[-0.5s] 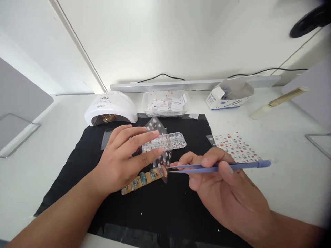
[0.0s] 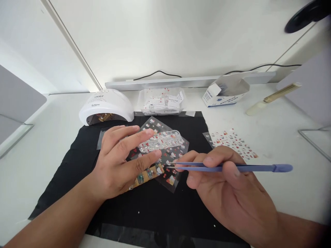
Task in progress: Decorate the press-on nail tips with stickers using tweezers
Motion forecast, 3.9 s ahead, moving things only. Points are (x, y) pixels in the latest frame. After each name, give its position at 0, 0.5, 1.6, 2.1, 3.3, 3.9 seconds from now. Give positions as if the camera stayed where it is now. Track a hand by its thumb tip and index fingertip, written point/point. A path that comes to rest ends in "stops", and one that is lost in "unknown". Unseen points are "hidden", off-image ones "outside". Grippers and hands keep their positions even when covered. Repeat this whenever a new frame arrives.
purple tweezers: (229, 168) (255, 174) (238, 194) (228, 190) (226, 187) (228, 186)
clear sheet of cartoon stickers: (161, 152) (171, 142) (164, 144) (165, 147) (162, 148) (164, 145)
left hand: (144, 158)/(161, 154) (141, 179)/(144, 147) (159, 175)/(165, 161) (158, 171)/(164, 165) (153, 172)/(166, 173) (159, 176)/(167, 170)
right hand: (229, 159)/(216, 166) (246, 163)/(223, 168) (233, 198)/(210, 191) (222, 191)/(201, 186) (221, 192)/(198, 188) (219, 192)/(195, 188)

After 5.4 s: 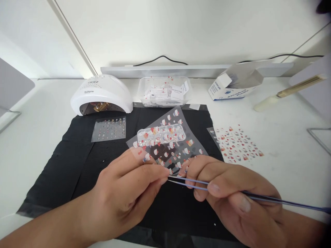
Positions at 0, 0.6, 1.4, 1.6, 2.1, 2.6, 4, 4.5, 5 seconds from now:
purple tweezers: (247, 195) (250, 196) (251, 192) (251, 202) (245, 200) (239, 199) (241, 191) (242, 193) (244, 192)
left hand: (157, 176)/(167, 176) (160, 174)/(169, 166) (157, 172)/(164, 158) (156, 169)/(163, 160) (154, 165)/(163, 158) (153, 167)/(163, 164) (152, 170)/(163, 169) (154, 170)/(164, 168) (155, 171)/(164, 168)
right hand: (236, 202)/(209, 198) (250, 205)/(218, 198) (239, 196)/(214, 189) (238, 205)/(212, 193) (222, 200)/(200, 188) (224, 201)/(198, 190) (229, 194)/(199, 193) (234, 197)/(203, 195) (226, 194)/(203, 186)

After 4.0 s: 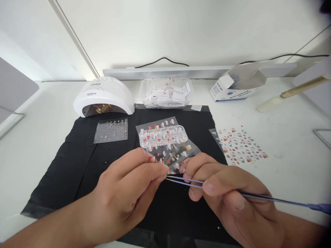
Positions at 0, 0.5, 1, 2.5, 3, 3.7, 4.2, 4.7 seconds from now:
purple tweezers: (247, 195) (248, 197) (250, 197) (251, 190) (253, 197) (255, 191) (252, 185) (249, 183)
clear sheet of cartoon stickers: (167, 145) (167, 144) (167, 146) (142, 128) stops
left hand: (154, 172)/(166, 171) (157, 172)/(167, 170) (158, 173)/(167, 170) (152, 169)/(163, 174) (155, 170)/(161, 181) (157, 167)/(159, 173) (159, 171)/(163, 174) (160, 172)/(165, 173)
right hand: (234, 198)/(204, 197) (239, 201)/(208, 199) (231, 198)/(208, 189) (217, 184)/(200, 190) (215, 196)/(196, 194) (231, 190)/(207, 189) (236, 183)/(215, 185) (236, 180)/(213, 181)

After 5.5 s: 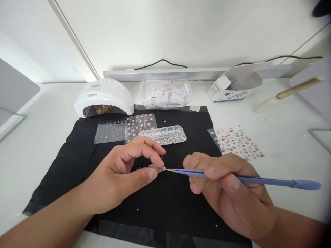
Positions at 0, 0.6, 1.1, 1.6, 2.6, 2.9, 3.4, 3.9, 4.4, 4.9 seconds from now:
purple tweezers: (242, 178) (244, 177) (239, 170) (238, 170) (239, 169) (223, 154) (210, 154) (205, 152) stops
wooden strip with press-on nail tips: (154, 167) (154, 167) (154, 167) (154, 167) (154, 167) (154, 170) (155, 175) stops
left hand: (159, 169)/(163, 169) (160, 168)/(162, 169) (158, 172)/(163, 169) (158, 174)/(166, 171) (155, 172)/(162, 163) (150, 181)/(154, 163) (143, 174)/(148, 175) (154, 179)/(159, 174) (154, 177)/(156, 178) (155, 178)/(155, 179)
right hand: (231, 173)/(209, 179) (233, 171)/(213, 179) (231, 165)/(211, 170) (231, 165)/(213, 173) (230, 162)/(213, 170) (208, 150)/(198, 157) (195, 150)/(189, 158) (187, 151)/(185, 159) (186, 152)/(183, 159) (184, 153)/(183, 161)

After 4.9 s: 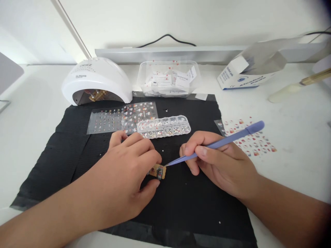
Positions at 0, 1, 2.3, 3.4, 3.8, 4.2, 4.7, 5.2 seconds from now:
purple tweezers: (215, 145) (215, 146) (216, 147) (218, 147) (218, 140) (219, 135) stops
left hand: (154, 172)/(154, 173) (154, 173)/(154, 173) (154, 173)/(154, 173) (153, 177)/(160, 177) (153, 175)/(160, 175) (153, 176)/(160, 178) (153, 180)/(163, 174) (152, 160)/(162, 172)
right hand: (190, 147)/(188, 155) (191, 146)/(189, 156) (191, 148)/(189, 158) (191, 148)/(189, 157) (203, 136)/(200, 147) (209, 127)/(208, 141) (214, 120)/(212, 136) (215, 122)/(213, 136)

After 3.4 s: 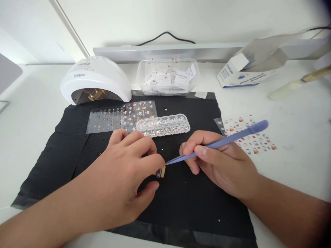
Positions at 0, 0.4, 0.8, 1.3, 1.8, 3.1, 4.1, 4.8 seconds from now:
purple tweezers: (217, 145) (217, 138) (218, 133) (218, 131) (218, 132) (218, 130) (226, 131) (252, 136)
wooden strip with press-on nail tips: (159, 172) (158, 171) (158, 171) (156, 171) (158, 172) (153, 169) (152, 165) (160, 159)
left hand: (152, 176)/(159, 176) (153, 174)/(159, 174) (152, 175)/(159, 176) (152, 179)/(162, 173) (150, 159)/(161, 170) (142, 172)/(153, 162) (140, 169)/(142, 164) (146, 162)/(152, 154)
right hand: (190, 146)/(187, 155) (202, 134)/(198, 145) (208, 124)/(207, 139) (213, 118)/(211, 134) (214, 120)/(212, 134) (214, 120)/(213, 131) (221, 120)/(217, 134) (243, 121)/(211, 135)

